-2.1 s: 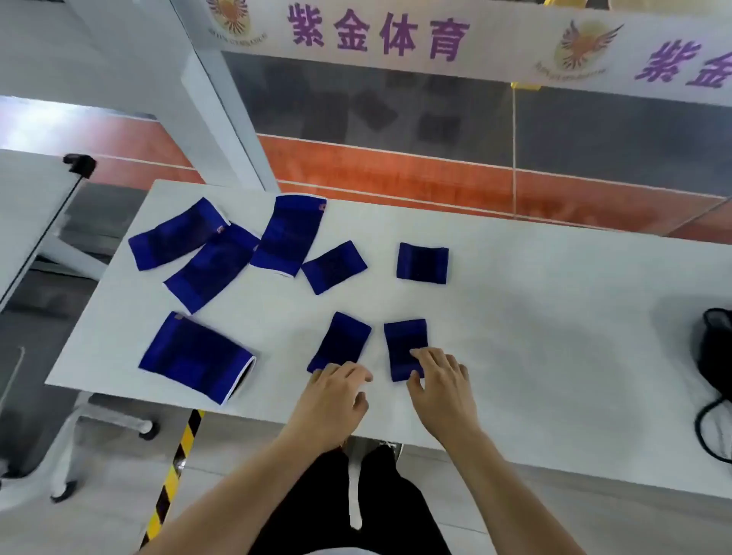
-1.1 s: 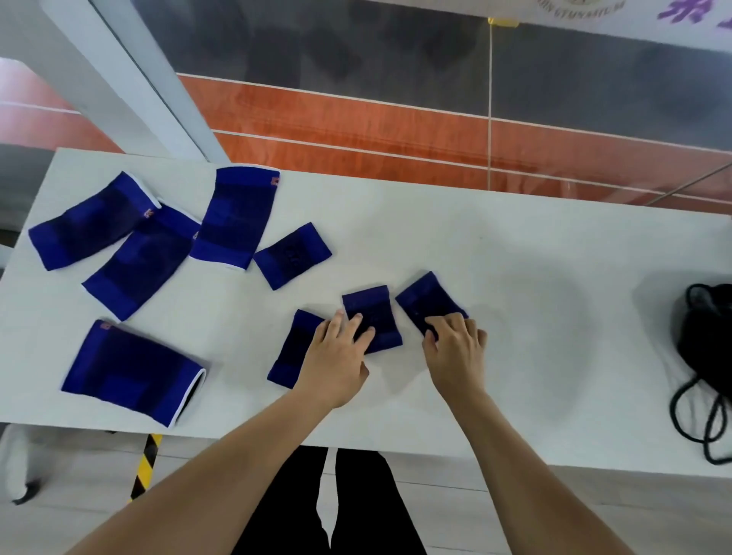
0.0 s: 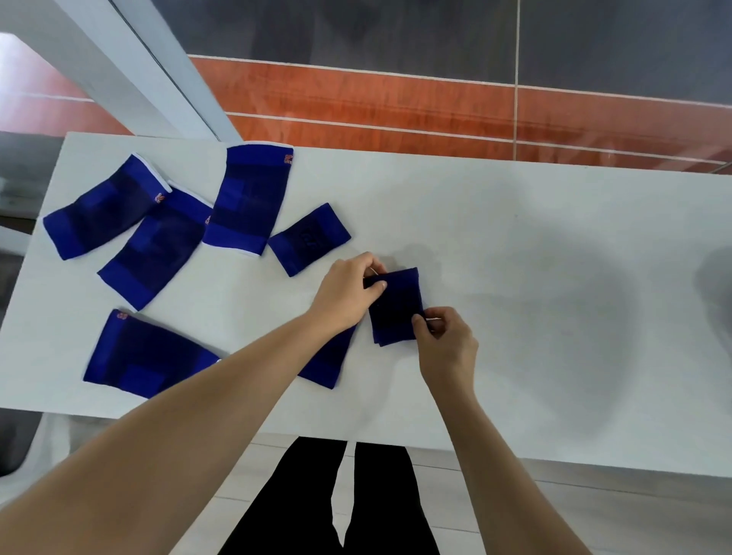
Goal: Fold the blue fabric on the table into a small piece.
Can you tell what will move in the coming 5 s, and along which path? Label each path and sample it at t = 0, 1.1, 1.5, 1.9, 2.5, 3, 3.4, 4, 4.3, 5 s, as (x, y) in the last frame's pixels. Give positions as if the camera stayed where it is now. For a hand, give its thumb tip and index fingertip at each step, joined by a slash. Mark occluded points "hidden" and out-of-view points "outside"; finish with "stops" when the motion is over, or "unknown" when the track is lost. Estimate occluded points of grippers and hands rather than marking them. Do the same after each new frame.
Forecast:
small blue fabric band: (396, 304) (390, 304) (397, 312) (408, 313) (412, 309) (434, 262) (437, 228) stops
small blue fabric band: (395, 320) (391, 307) (397, 316) (409, 330) (412, 309) (434, 262) (437, 228) stops
small blue fabric band: (328, 358) (328, 358) (328, 358) (328, 358) (328, 358) (328, 358) (328, 358) (356, 309) (382, 303) (389, 298)
small blue fabric band: (309, 239) (309, 239) (309, 239) (309, 239) (309, 239) (309, 239) (309, 239) (309, 239) (309, 236) (310, 336)
left hand: (383, 283)/(381, 274) (385, 360)/(383, 328) (376, 352)/(382, 327) (386, 341)/(392, 325) (394, 306)/(392, 293) (415, 255)/(412, 242) (365, 274)/(375, 245) (333, 353)/(342, 324) (304, 286)/(297, 257) (276, 334)/(276, 308)
right hand: (422, 315)/(422, 316) (425, 320)/(428, 331) (427, 328)/(425, 331) (433, 359)/(427, 328) (428, 311)/(434, 297) (440, 303)/(435, 266) (445, 275)/(438, 234) (379, 348)/(367, 318) (402, 339)/(394, 310) (332, 360)/(344, 356)

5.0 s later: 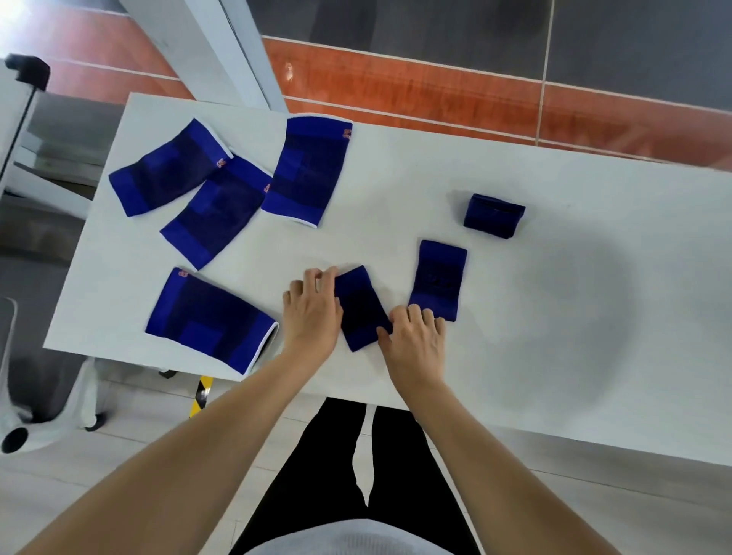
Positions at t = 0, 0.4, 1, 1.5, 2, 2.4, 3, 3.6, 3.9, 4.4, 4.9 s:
small blue fabric band: (438, 279) (438, 279) hidden hidden (436, 285) (430, 305) (432, 290) (431, 285) (428, 250) (431, 198) (432, 202)
small blue fabric band: (361, 307) (407, 288) (438, 279) (439, 281) (436, 282) (430, 294) (432, 290) (431, 285) (428, 250) (431, 198) (432, 202)
large blue sleeve with white trim: (210, 320) (210, 320) (210, 320) (210, 320) (210, 320) (210, 320) (210, 320) (210, 320) (210, 320) (210, 320) (229, 330)
left hand: (330, 302)/(331, 278) (386, 261)/(391, 254) (430, 246)/(432, 241) (433, 244)/(431, 237) (405, 319)/(424, 294) (411, 323)/(422, 309) (418, 278)/(419, 267) (411, 274)/(413, 268) (406, 242)/(406, 233) (317, 316)/(310, 289) (274, 340)/(272, 321)
right hand: (383, 331)/(395, 328) (433, 315)/(435, 317) (458, 307)/(458, 311) (457, 307)/(467, 307) (454, 302)/(458, 305) (447, 333)/(442, 310) (451, 287)/(459, 282) (444, 302)/(441, 289) (433, 293)/(428, 257) (430, 241)/(433, 203) (374, 303)/(368, 271)

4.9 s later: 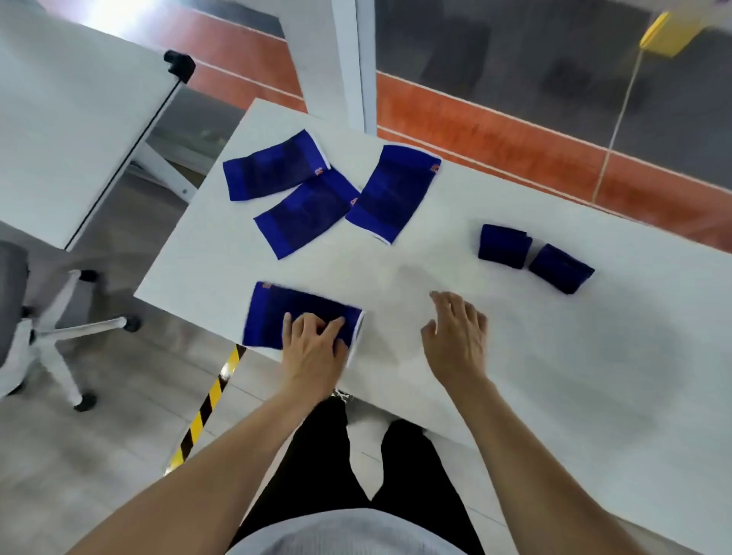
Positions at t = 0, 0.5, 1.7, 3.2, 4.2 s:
large blue sleeve with white trim: (302, 319) (301, 337) (438, 301) hidden (445, 312)
large blue sleeve with white trim: (393, 192) (393, 192) (390, 201) (448, 313) (440, 313)
left hand: (337, 338)/(334, 321) (350, 375)/(356, 334) (366, 278)/(377, 250) (451, 256)/(450, 255) (403, 360)/(424, 332)
right hand: (433, 326)/(433, 295) (367, 350)/(371, 352) (431, 352)/(441, 336) (482, 344)/(474, 347) (481, 363)/(473, 372)

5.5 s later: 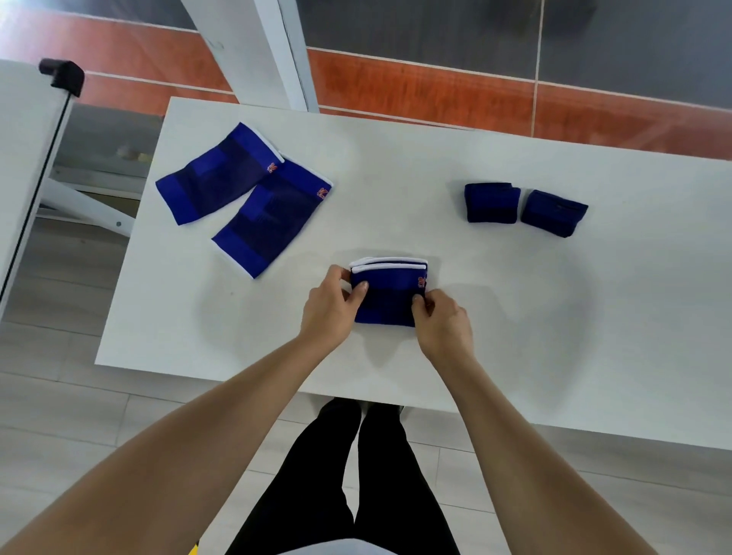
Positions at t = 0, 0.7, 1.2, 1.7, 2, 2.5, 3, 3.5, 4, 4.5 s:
large blue sleeve with white trim: (389, 293) (394, 280) (414, 203) stops
large blue sleeve with white trim: (389, 293) (394, 280) (414, 203) stops
large blue sleeve with white trim: (272, 217) (272, 217) (272, 217) (277, 227) (315, 297) (313, 319) (295, 298) (313, 283) (325, 267) (324, 265)
large blue sleeve with white trim: (218, 174) (218, 174) (218, 174) (218, 174) (218, 174) (218, 174) (218, 174) (218, 174) (219, 174) (229, 294)
left hand: (362, 281)/(350, 280) (374, 298)/(382, 265) (387, 224)/(403, 187) (288, 300)/(278, 266) (315, 383)/(326, 339) (324, 378)/(324, 376) (250, 233)/(272, 239) (280, 285)/(297, 264) (202, 254)/(202, 218) (222, 397)/(240, 350)
right hand: (421, 294)/(420, 312) (402, 321)/(405, 290) (420, 233)/(426, 203) (411, 252)/(410, 217) (386, 312)/(368, 283) (380, 329)/(361, 288) (339, 329)/(326, 318) (333, 339)/(337, 306) (329, 339)/(343, 307) (289, 341)/(292, 309)

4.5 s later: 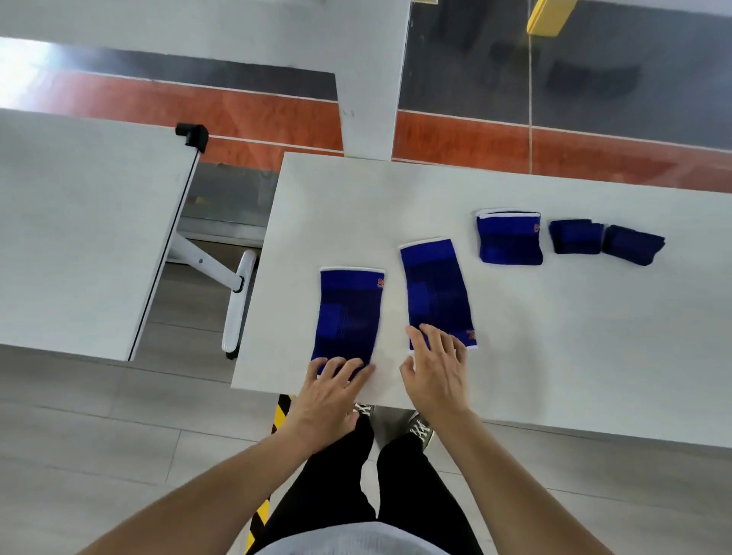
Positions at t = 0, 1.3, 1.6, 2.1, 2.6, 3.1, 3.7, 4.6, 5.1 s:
large blue sleeve with white trim: (438, 293) hidden hidden hidden (433, 297) (427, 320) (413, 319) (431, 320) (498, 255)
large blue sleeve with white trim: (348, 320) (439, 295) (436, 298) (436, 296) (432, 294) (425, 312) (412, 319) (430, 321) (497, 255)
left hand: (352, 416)/(366, 372) (428, 237)/(435, 234) (424, 242)/(430, 240) (413, 269)/(427, 257) (395, 341)/(423, 304) (411, 354)/(418, 342) (400, 316)/(392, 326) (421, 318)/(411, 327) (492, 234)/(479, 236)
right hand: (413, 362)/(413, 333) (479, 329)/(479, 330) (474, 330)/(474, 333) (478, 327)/(484, 338) (475, 333)/(473, 332) (462, 360)/(459, 334) (449, 308)/(447, 321) (465, 313)/(464, 313) (546, 242)/(545, 243)

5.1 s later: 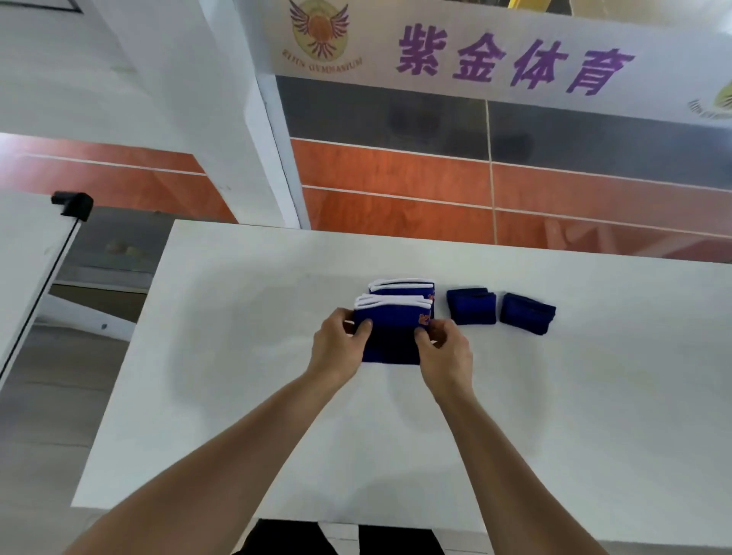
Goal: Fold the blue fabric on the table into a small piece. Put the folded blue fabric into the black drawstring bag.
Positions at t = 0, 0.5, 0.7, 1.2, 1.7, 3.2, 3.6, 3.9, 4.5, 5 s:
small blue fabric band: (527, 312) (527, 312) (527, 312) (527, 312) (528, 308) outside outside outside outside hidden
small blue fabric band: (527, 312) (527, 312) (527, 312) (527, 312) (528, 308) outside outside outside outside hidden
small blue fabric band: (471, 306) (471, 306) (471, 306) (471, 306) (474, 306) (691, 401) outside outside outside outside
small blue fabric band: (471, 306) (471, 306) (471, 306) (471, 306) (474, 306) (691, 401) outside outside outside outside
large blue sleeve with white trim: (391, 330) (400, 309) (403, 310) (399, 310) (388, 301) (388, 301) (388, 301) (388, 301) hidden hidden
large blue sleeve with white trim: (391, 330) (400, 309) (403, 310) (399, 310) (388, 301) (388, 301) (388, 301) (388, 301) hidden hidden
left hand: (368, 317)/(360, 316) (384, 298)/(369, 272) (397, 318)/(402, 283) (396, 317)/(401, 283) (471, 307)/(478, 278) outside outside outside outside outside
right hand: (424, 324)/(424, 326) (433, 298)/(434, 304) (429, 304)/(442, 291) (422, 320)/(422, 296) (516, 318)/(516, 292) outside outside outside outside outside

